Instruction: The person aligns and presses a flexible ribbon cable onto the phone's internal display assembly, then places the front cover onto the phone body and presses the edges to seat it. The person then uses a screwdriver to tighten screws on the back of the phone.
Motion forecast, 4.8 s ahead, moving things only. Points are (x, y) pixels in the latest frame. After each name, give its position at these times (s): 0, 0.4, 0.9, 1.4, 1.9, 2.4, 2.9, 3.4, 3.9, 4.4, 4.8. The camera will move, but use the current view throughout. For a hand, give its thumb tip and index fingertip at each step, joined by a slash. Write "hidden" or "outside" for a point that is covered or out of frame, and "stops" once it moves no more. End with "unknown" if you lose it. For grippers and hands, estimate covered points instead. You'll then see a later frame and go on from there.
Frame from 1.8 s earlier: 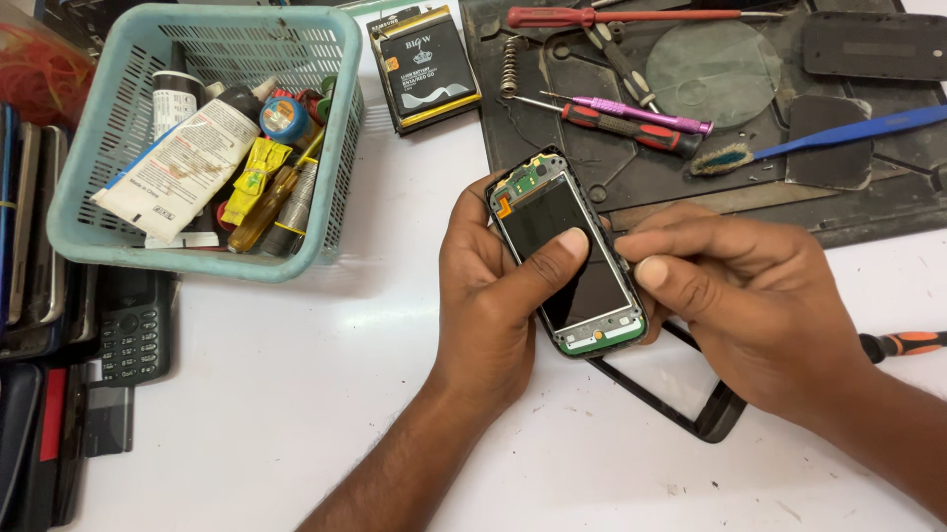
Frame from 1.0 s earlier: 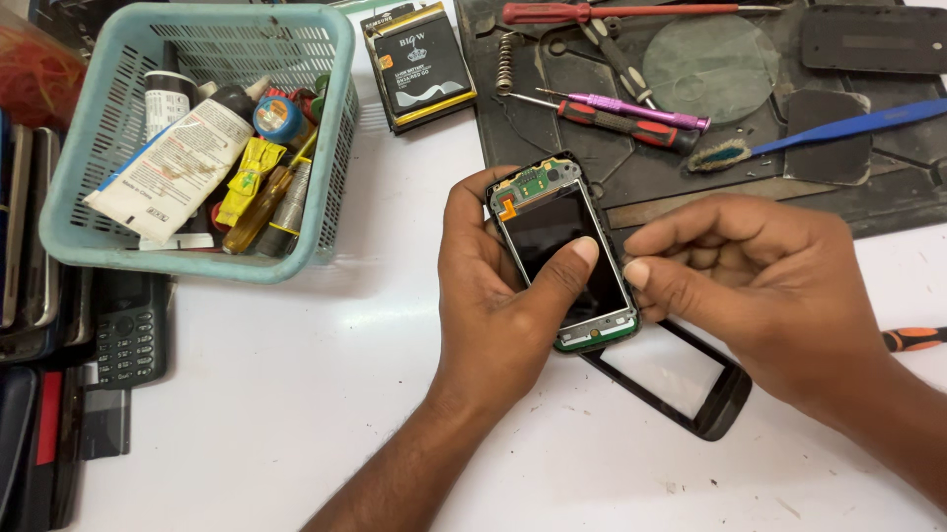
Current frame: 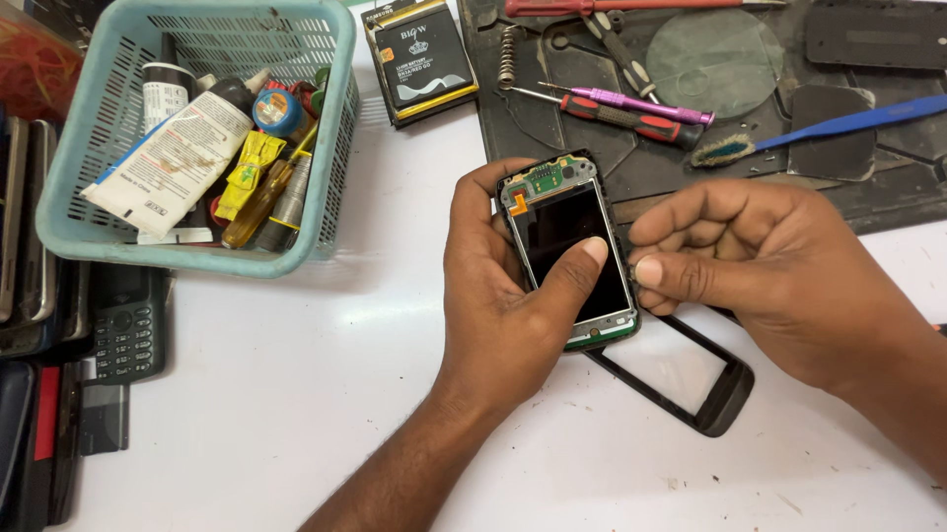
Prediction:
phone body with display and green circuit board: (568, 250) (572, 255) (576, 257) (587, 250) (587, 251) (581, 249) (583, 250) (582, 250) (578, 243) stops
left hand: (594, 245)/(541, 175) (598, 250)/(553, 176) (602, 253)/(555, 179) (613, 244)/(564, 174) (609, 244)/(561, 177) (607, 243)/(555, 181) (605, 242)/(557, 180) (607, 241)/(555, 180) (594, 233)/(540, 174) stops
right hand: (658, 266)/(644, 241) (659, 269)/(643, 245) (660, 275)/(648, 249) (679, 263)/(670, 237) (671, 265)/(667, 238) (655, 266)/(667, 232) (672, 263)/(660, 233) (665, 270)/(658, 236) (690, 221)/(649, 225) (690, 231)/(671, 222) (690, 233)/(668, 223)

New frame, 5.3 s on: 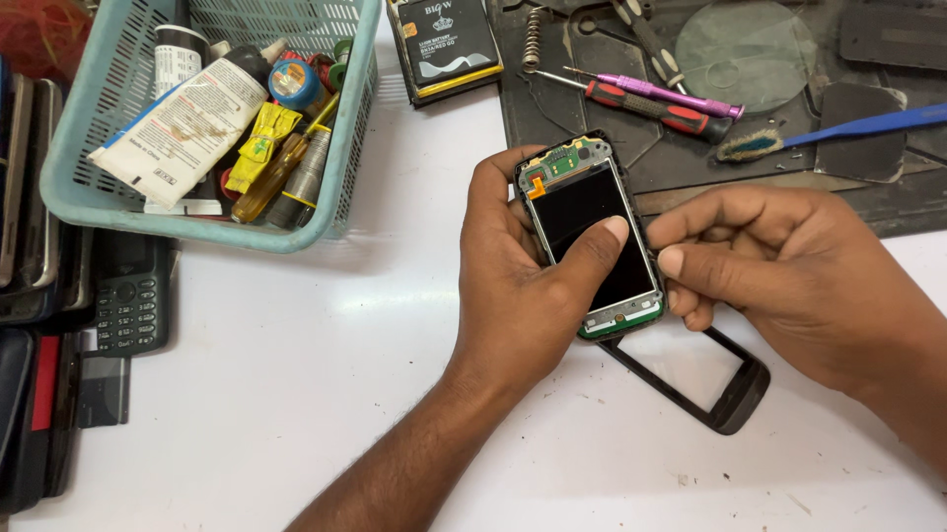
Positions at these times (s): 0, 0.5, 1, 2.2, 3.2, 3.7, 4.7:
phone body with display and green circuit board: (590, 238) (588, 237) (592, 235) (589, 232) (595, 236) (599, 240) (577, 298)
left hand: (611, 224)/(558, 163) (614, 225)/(555, 160) (615, 223)/(559, 162) (612, 220)/(551, 166) (624, 230)/(567, 170) (620, 228)/(564, 165) (581, 276)/(615, 190)
right hand: (681, 261)/(661, 249) (677, 258)/(657, 262) (695, 236)/(667, 235) (675, 248)/(655, 249) (679, 261)/(674, 257) (697, 246)/(671, 252) (673, 260)/(654, 289)

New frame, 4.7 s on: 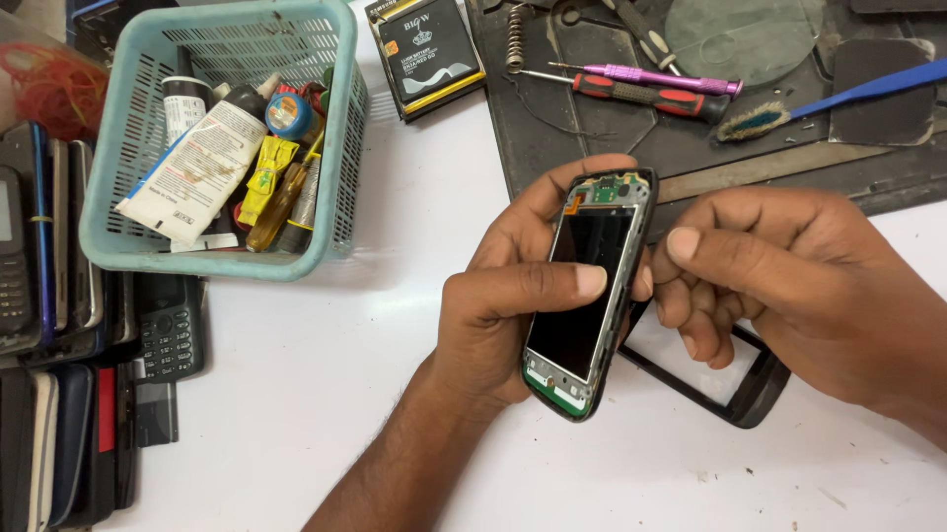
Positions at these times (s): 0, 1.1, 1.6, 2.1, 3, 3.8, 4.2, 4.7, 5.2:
phone body with display and green circuit board: (589, 293) (603, 312) (602, 316) (603, 314) (611, 318) (604, 309) (597, 283) (565, 219) (533, 278)
black phone front cover with clear window: (703, 359) (703, 359) (703, 359) (703, 359) (703, 359) (703, 359) (703, 359) (703, 359) (682, 332)
left hand: (588, 271)/(622, 178) (627, 292)/(640, 190) (632, 305)/(632, 195) (640, 301)/(640, 194) (644, 305)/(651, 199) (633, 283)/(638, 202) (629, 259)/(623, 177) (596, 188)/(561, 136) (479, 258)/(482, 214)
right hand: (693, 243)/(676, 274) (712, 271)/(662, 248) (694, 279)/(665, 258) (691, 278)/(656, 260) (699, 281)/(661, 257) (672, 302)/(648, 251) (688, 260)/(659, 228) (690, 363)/(715, 250) (663, 333)/(702, 232)

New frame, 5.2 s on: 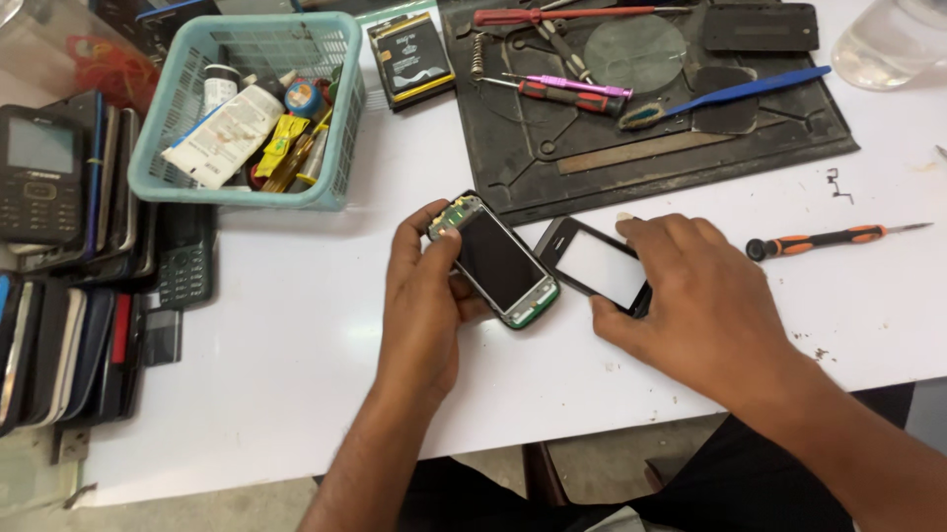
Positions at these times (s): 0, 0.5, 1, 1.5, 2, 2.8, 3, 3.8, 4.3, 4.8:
phone body with display and green circuit board: (493, 259) (544, 280) (575, 280) (596, 280) (605, 284) (622, 299) (622, 298) (621, 311) (613, 319) (622, 311)
black phone front cover with clear window: (596, 266) (650, 247) (682, 242) (684, 243) (690, 240) (645, 250) (634, 274) (685, 235) (627, 273) (601, 299)
left hand: (447, 236)/(452, 206) (530, 309)/(488, 223) (567, 309)/(518, 226) (590, 317)/(542, 239) (584, 321)/(542, 249) (553, 327)/(577, 243) (548, 320)/(575, 236) (541, 331)/(567, 265) (537, 339)/(566, 263) (530, 330)/(574, 240)
right hand: (601, 307)/(628, 222) (665, 266)/(664, 233) (732, 212)/(678, 236) (763, 218)/(668, 247) (779, 212)/(676, 247) (721, 301)/(712, 224) (689, 327)/(695, 243) (751, 279)/(763, 214) (686, 348)/(724, 236) (655, 366)/(663, 259)

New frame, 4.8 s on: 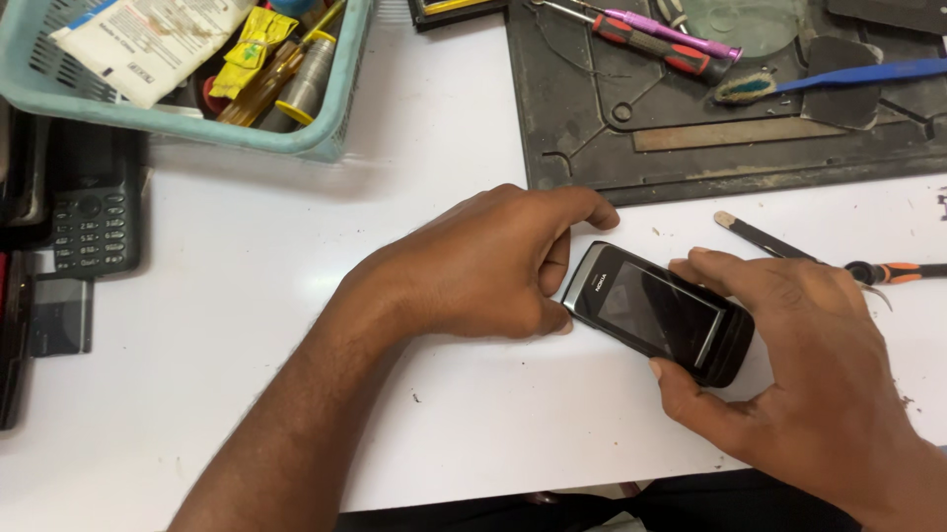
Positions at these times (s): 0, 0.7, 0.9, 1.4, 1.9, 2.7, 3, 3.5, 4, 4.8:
phone body with display and green circuit board: (651, 316) (649, 316) (651, 316) (655, 310) (642, 304) (667, 272) (671, 274) (668, 263) stops
black phone front cover with clear window: (658, 313) (654, 313) (657, 313) (660, 304) (649, 299) (671, 264) (675, 266) (675, 246) (678, 226) (657, 272)
left hand: (544, 327)/(601, 226) (575, 326)/(610, 246) (572, 320)/(608, 241) (579, 313)/(613, 235) (570, 311)/(594, 237) (632, 286)/(633, 247) (637, 287)/(635, 248) (626, 269)/(628, 228) (625, 245)/(626, 220) (621, 276)/(640, 235)
right hand: (670, 374)/(701, 261) (665, 375)/(690, 268) (665, 372)/(686, 272) (665, 364)/(705, 302) (652, 362)/(683, 301) (697, 302)/(705, 262) (690, 304)/(702, 264) (703, 288)/(703, 260) (719, 283)/(701, 252) (762, 274)/(720, 222)

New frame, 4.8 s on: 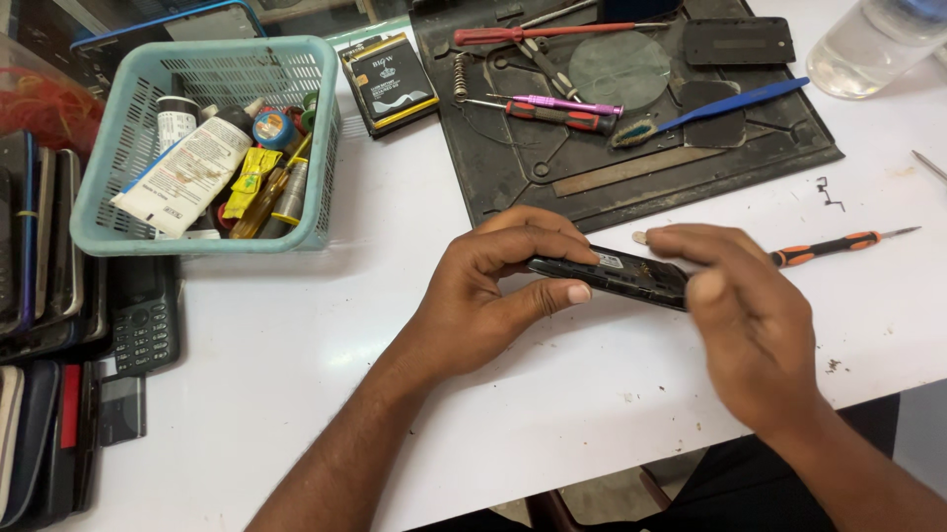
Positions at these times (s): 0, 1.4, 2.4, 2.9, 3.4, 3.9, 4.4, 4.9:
phone body with display and green circuit board: (617, 275) (617, 280) (617, 279) (611, 286) (604, 290) (601, 295) (612, 286) (612, 295)
black phone front cover with clear window: (614, 288) (614, 286) (616, 286) (609, 296) (602, 303) (600, 310) (612, 293) (612, 302)
left hand: (581, 297)/(592, 259) (582, 278)/(597, 251) (572, 275)/(588, 252) (573, 287)/(590, 278) (570, 296)/(585, 290) (579, 307)/(583, 297) (598, 295)/(604, 274) (595, 306)/(597, 286)
right hand: (699, 273)/(663, 235) (615, 294)/(626, 263) (637, 304)/(648, 265) (627, 311)/(637, 280) (617, 319)/(630, 288) (614, 324)/(628, 294) (637, 306)/(632, 272) (632, 313)/(632, 290)

